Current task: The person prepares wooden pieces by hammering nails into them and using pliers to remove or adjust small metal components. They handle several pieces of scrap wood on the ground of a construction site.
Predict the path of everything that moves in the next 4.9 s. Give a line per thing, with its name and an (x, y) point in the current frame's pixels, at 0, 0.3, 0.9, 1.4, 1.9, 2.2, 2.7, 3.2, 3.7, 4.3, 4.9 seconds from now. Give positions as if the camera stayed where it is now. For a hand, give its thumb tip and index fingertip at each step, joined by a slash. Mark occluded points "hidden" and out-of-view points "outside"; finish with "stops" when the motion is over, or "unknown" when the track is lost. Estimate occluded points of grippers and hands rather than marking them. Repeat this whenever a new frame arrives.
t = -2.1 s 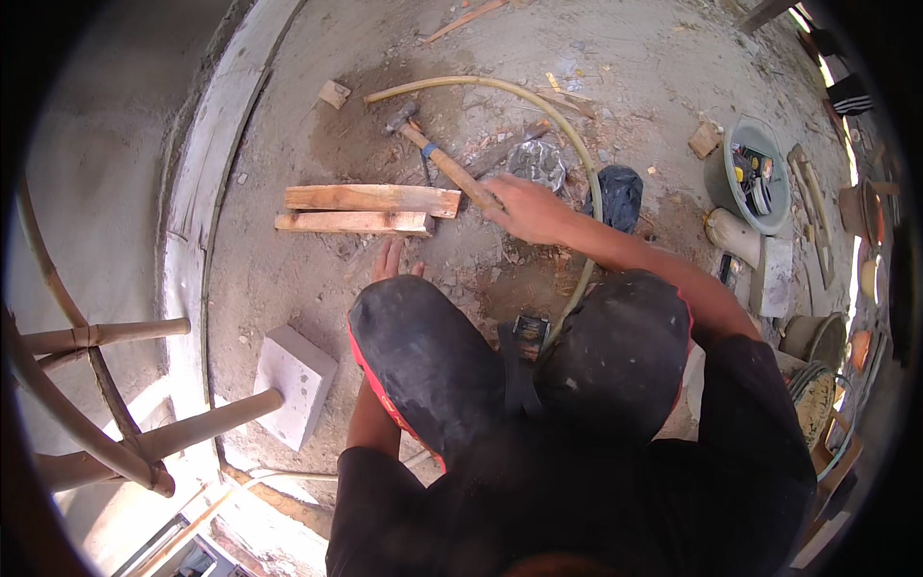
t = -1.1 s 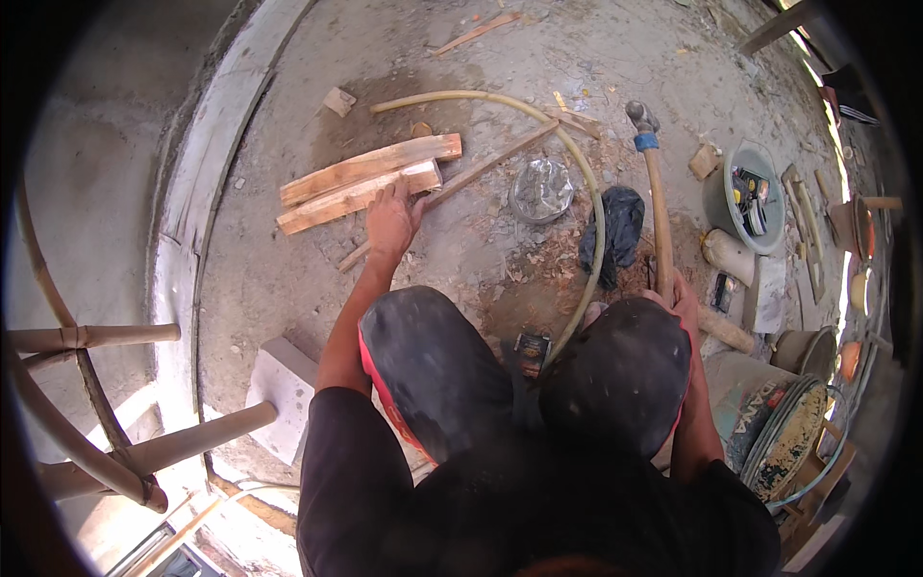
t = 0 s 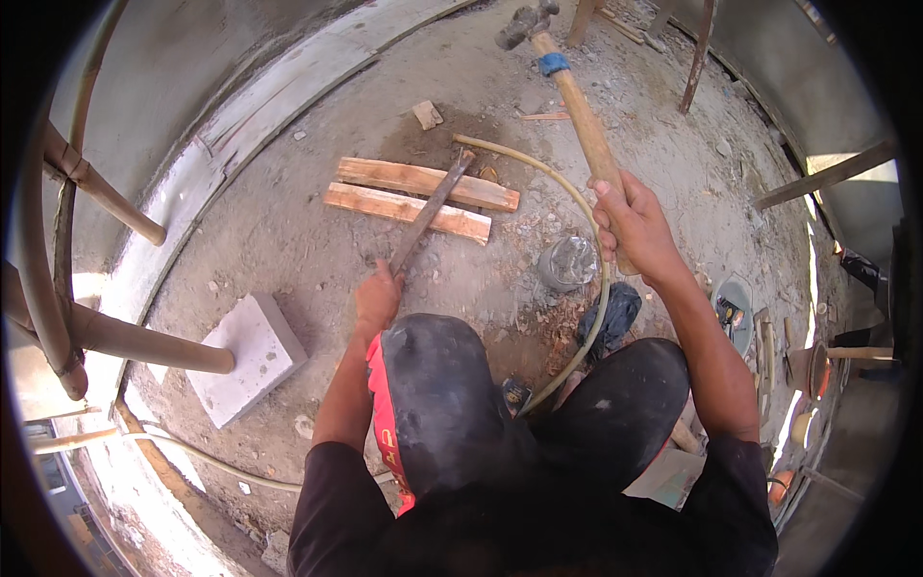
hammer with wooden handle and blue band: (580, 115) (502, 57) (484, 80) (482, 83) (401, 68) (447, 139) (384, 100) (374, 84) (395, 87) (420, 102) (463, 128)
thin dark wooden stick: (430, 213) (417, 205) (409, 210) (413, 211) (409, 216) (417, 218) (415, 216) (422, 218) (435, 221) (446, 220) (461, 224)
left hand: (401, 276)/(384, 272) (406, 271)/(390, 269) (413, 273)/(398, 270) (418, 276)/(403, 274) (422, 274)/(408, 276) (434, 269)/(419, 270) (441, 270)/(428, 273) (450, 275)/(437, 277) (454, 276)/(441, 279) (462, 278)/(448, 281) (470, 281)/(454, 283)
right hand: (598, 179)/(593, 189) (507, 117)/(523, 130) (482, 149)/(500, 156) (476, 157)/(496, 161) (436, 131)/(461, 130) (460, 162)/(480, 156) (425, 131)/(441, 122) (426, 126)/(444, 119) (444, 129)/(461, 121) (473, 146)/(481, 141) (502, 165)/(519, 157)

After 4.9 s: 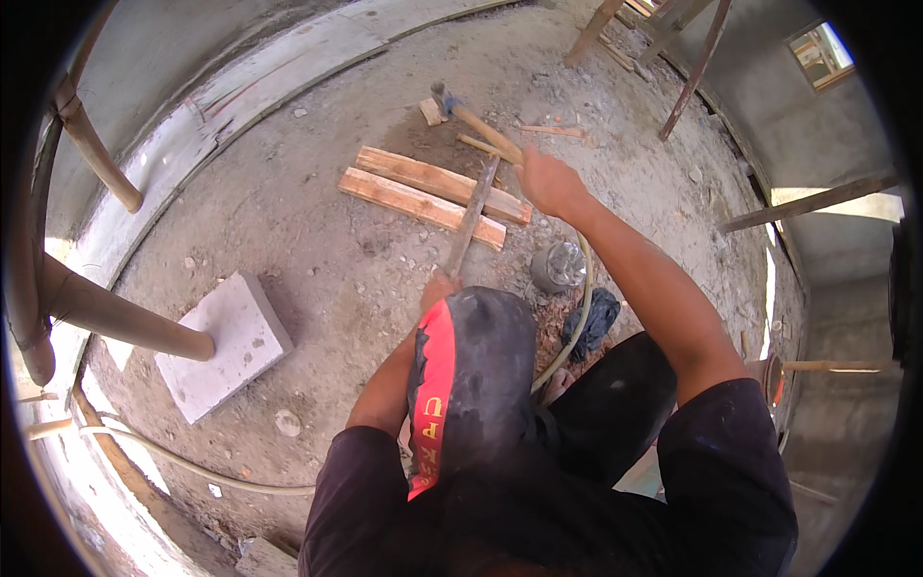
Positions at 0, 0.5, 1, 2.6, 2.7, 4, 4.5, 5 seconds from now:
hammer with wooden handle and blue band: (483, 130) (476, 116) (611, 200) (681, 323) stops
thin dark wooden stick: (470, 221) (459, 222) (447, 214) (548, 199) (552, 203) (623, 217) (629, 229) (616, 233)
blue-handled pincer pliers: hidden hidden hidden (600, 388) (600, 388) (670, 332) (706, 269) (664, 248)
left hand: (459, 279)/(442, 280) (453, 280)/(440, 284) (445, 278)/(440, 283) (556, 190)/(548, 182) (554, 184)/(547, 179) (622, 141)/(629, 198) (644, 163)/(632, 201) (630, 154)/(622, 175)
right hand: (518, 170)/(531, 165) (507, 164)/(523, 166) (608, 242)/(619, 244) (618, 355)/(622, 354) (618, 367)/(623, 365) (665, 341)/(654, 328) (716, 284)/(693, 288) (661, 280)/(653, 303)

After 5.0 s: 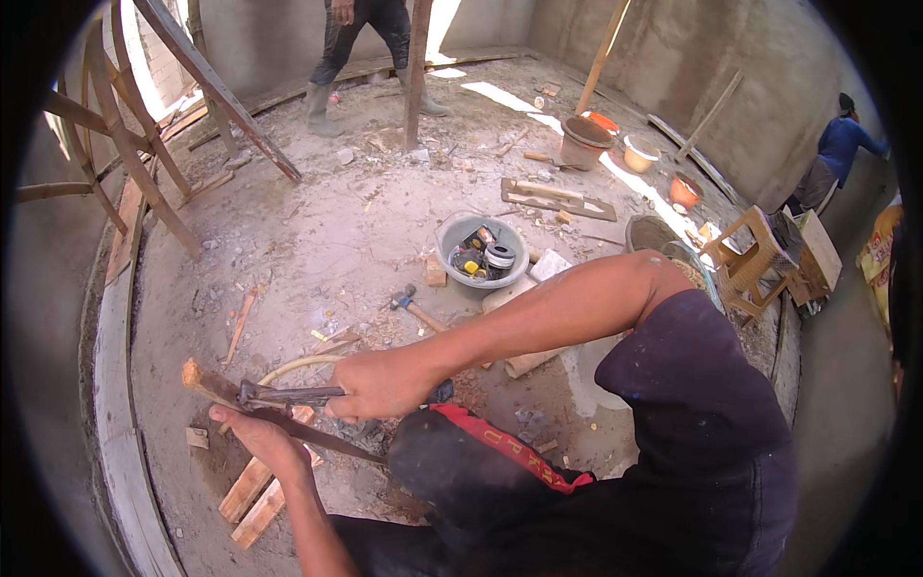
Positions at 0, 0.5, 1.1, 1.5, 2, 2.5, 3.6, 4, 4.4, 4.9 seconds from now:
thin dark wooden stick: (288, 424) (289, 353) (264, 394) (268, 370) (275, 384) (247, 412) (248, 443) (258, 445) (258, 453) (249, 439)
blue-handled pincer pliers: (303, 395) (352, 345) (317, 367) (314, 358) (339, 363) (296, 387) (426, 321) (511, 267) (523, 306) (514, 337)
left hand: (205, 408)/(239, 385) (253, 349)/(311, 367) (222, 392)/(283, 390) (226, 368)/(284, 374) (229, 392)/(295, 387) (208, 412)/(271, 400) (172, 431)/(221, 416) (168, 436)/(215, 419) (164, 450)/(206, 428) (214, 401)/(224, 412)
right hand: (335, 416)/(366, 418) (361, 365)/(382, 379) (333, 388)/(319, 378) (325, 377)/(329, 375) (332, 383)/(359, 393) (310, 409)/(309, 402) (438, 340)/(432, 331) (499, 264)/(498, 270) (512, 298)/(506, 303) (510, 350)/(510, 344)

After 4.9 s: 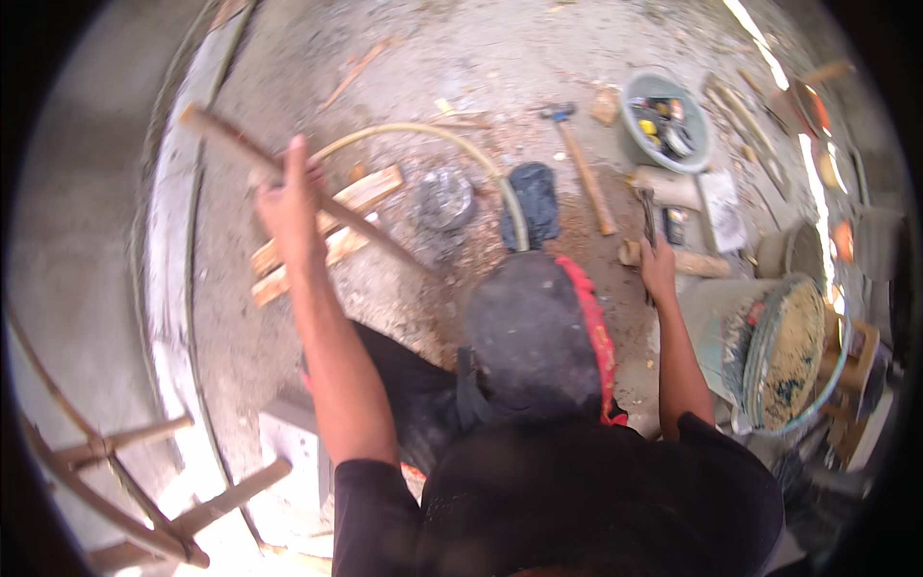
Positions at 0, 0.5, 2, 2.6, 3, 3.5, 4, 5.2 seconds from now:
longer pale wood block: (335, 212) (335, 212) (360, 197) (345, 202) (351, 219) (236, 239) (219, 260) (118, 380)
shorter pale wood block: (332, 250) (332, 250) (351, 241) (346, 236) (352, 251) (263, 279) (245, 297) (197, 378)
thin dark wooden stick: (317, 198) (281, 238) (353, 240) (365, 248) (366, 263) (282, 290) (259, 304) (234, 381)
blue-handled pincer pliers: (649, 228) (631, 236) (598, 130) (598, 130) (598, 130) (598, 130) (598, 130) hidden
short tan bamboo tube: (681, 261) (681, 261) (680, 253) (649, 239) (762, 161) (726, 176) (726, 180) outside
short greenish bamboo tube: hidden hidden hidden hidden (706, 164) (706, 164) (706, 164) (740, 16)
left hand: (291, 145)/(299, 159) (181, 287)/(210, 287) (345, 248)/(331, 203) (344, 256)/(316, 212) (349, 283)/(314, 242) (297, 300)/(253, 292) (286, 314)/(249, 308) (225, 365)/(167, 404)
right hand: (640, 239)/(643, 232) (638, 230)/(656, 207) (649, 246)/(653, 226) (638, 246)/(653, 221) (770, 115)/(782, 122) (705, 160)/(725, 151) (693, 175)/(711, 161) unknown

